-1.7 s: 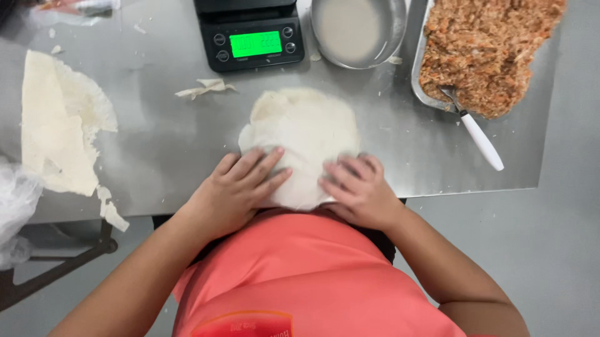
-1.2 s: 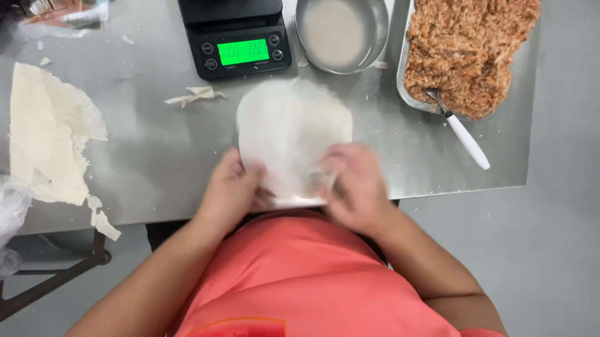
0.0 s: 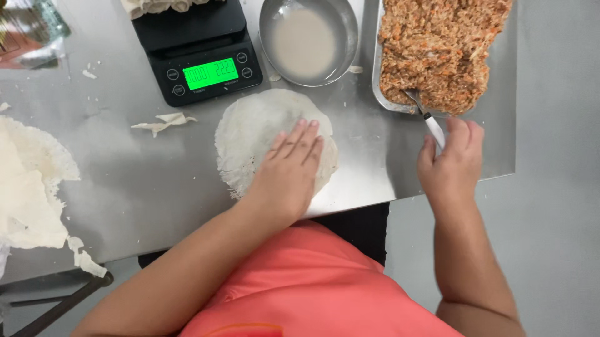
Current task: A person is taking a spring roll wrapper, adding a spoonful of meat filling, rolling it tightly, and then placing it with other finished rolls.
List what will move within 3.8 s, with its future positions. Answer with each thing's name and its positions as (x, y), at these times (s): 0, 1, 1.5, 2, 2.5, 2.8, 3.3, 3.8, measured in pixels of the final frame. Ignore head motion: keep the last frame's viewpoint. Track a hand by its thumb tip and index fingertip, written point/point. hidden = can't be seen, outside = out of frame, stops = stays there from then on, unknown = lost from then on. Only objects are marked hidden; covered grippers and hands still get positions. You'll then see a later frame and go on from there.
white-handled fork: (429, 120) (449, 113) (326, 181) (433, 147) (435, 123) (344, 187) (428, 129) (428, 129)
left hand: (313, 174)/(322, 146) (331, 187)/(340, 152) (299, 258)/(311, 227) (271, 220)/(271, 215) (276, 215)/(269, 219) (275, 220)/(274, 216) (280, 217)/(277, 217) (291, 183)/(293, 158)
right hand: (432, 145)/(449, 127) (460, 124)/(466, 126) (335, 190)/(338, 184) (449, 160)/(449, 169) (452, 139)/(445, 126) (355, 205)/(353, 196) (311, 221)/(316, 192) (310, 153)/(302, 145)

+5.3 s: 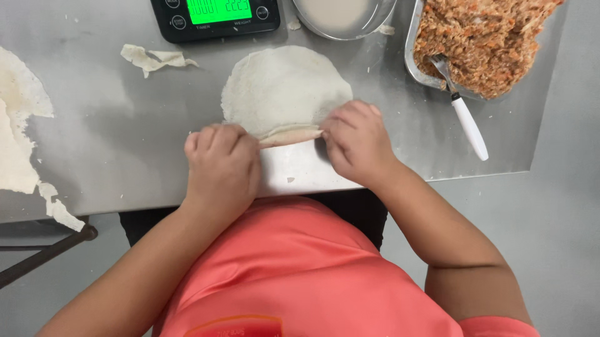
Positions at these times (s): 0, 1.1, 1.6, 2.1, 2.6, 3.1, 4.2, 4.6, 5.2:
round spring roll wrapper: (286, 98) (280, 115) (281, 119) (278, 122) (280, 123) (290, 107) (274, 123) (278, 119) (295, 125)
left hand: (257, 153)/(253, 152) (252, 178)/(255, 154) (256, 157)/(251, 158) (239, 167)/(217, 179) (265, 184)/(269, 170) (258, 187)/(255, 189) (258, 174)/(267, 165) (263, 183)/(281, 161) (268, 179)/(285, 159)
right hand: (323, 136)/(322, 135) (320, 173)/(306, 152) (310, 166)/(306, 154) (268, 186)/(260, 153) (313, 180)/(295, 165) (244, 139)/(208, 136) (291, 127)/(271, 138) (310, 129)/(285, 115) (332, 177)/(332, 158)

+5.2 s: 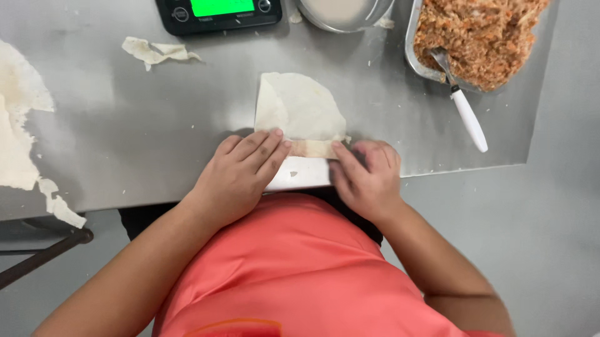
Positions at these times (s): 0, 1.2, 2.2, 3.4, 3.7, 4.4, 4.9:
round spring roll wrapper: (298, 117) (282, 111) (286, 112) (287, 113) (285, 105) (288, 98) (296, 93)
left hand: (273, 170)/(289, 150) (281, 154)/(288, 147) (280, 163)/(286, 148) (278, 167)/(284, 142) (271, 118)/(275, 110) (282, 112)/(280, 91) (281, 111)/(289, 94)
right hand: (334, 170)/(335, 150) (305, 198)/(291, 127) (313, 148)/(334, 48) (283, 180)/(284, 140) (299, 115)/(299, 105) (292, 119)/(292, 94) (308, 116)/(298, 89)

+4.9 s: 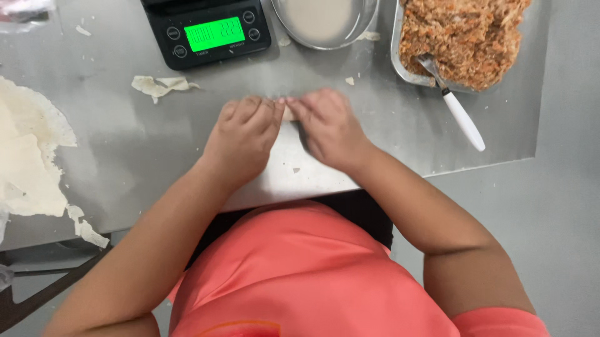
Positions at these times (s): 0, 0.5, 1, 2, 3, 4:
round spring roll wrapper: (288, 112) (270, 145) outside hidden hidden hidden
large torn wrapper sheet: (30, 150) (30, 150) (30, 150) (170, 161) (261, 157) (238, 153)
left hand: (275, 131)/(281, 114) (246, 158)/(247, 144) (209, 173)/(208, 156) (119, 155)/(115, 147) (233, 186)/(241, 187) (189, 157)/(197, 159)
right hand: (300, 133)/(289, 109) (286, 155)/(282, 139) outside (294, 164)/(286, 121) (293, 180)/(288, 177) (266, 153)/(268, 149)

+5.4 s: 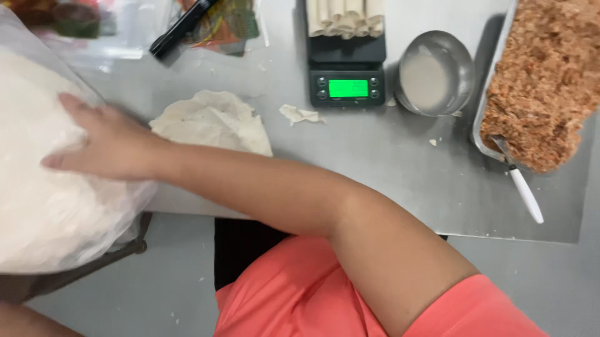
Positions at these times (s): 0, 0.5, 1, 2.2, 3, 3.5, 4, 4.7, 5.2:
plastic bag of stacked wrappers: (52, 164) (113, 215) (189, 169) (200, 159) (181, 153) (180, 162) (182, 163) (186, 162) (188, 163)
right hand: (43, 165)/(61, 96) (240, 259)/(238, 175) (301, 147)/(301, 116) (386, 188)/(382, 178) (364, 251)/(358, 242) (320, 198)/(318, 203) (288, 185)/(288, 160) (280, 178)/(275, 120) (292, 131)/(279, 116)

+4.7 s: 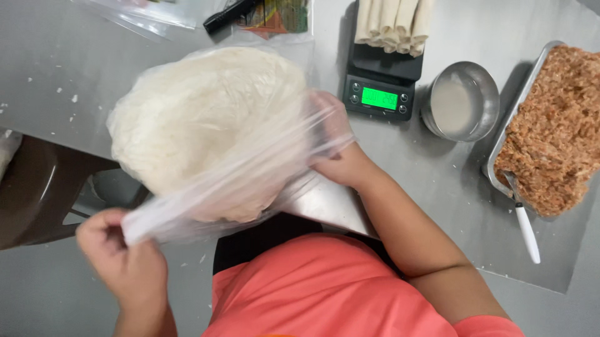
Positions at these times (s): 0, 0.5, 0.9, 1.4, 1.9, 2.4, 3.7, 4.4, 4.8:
plastic bag of stacked wrappers: (211, 133) (211, 135) (212, 134) (217, 131) (222, 126) (215, 132) (188, 136) (217, 145) (218, 149)
left hand: (145, 227)/(138, 221) (155, 212)/(161, 211) (118, 143)/(110, 146) (204, 176)/(170, 116) (167, 105)/(138, 69) (151, 138)/(120, 104) (123, 191)/(80, 156) (128, 150)/(94, 113) (164, 149)/(131, 106)
right hand: (302, 164)/(309, 108) (321, 123)/(310, 107) (279, 188)/(280, 137) (313, 106)/(316, 93) (284, 88)/(291, 91) (288, 91)/(296, 77) (304, 101)/(302, 76) (272, 65)/(253, 38) (279, 146)/(291, 107)

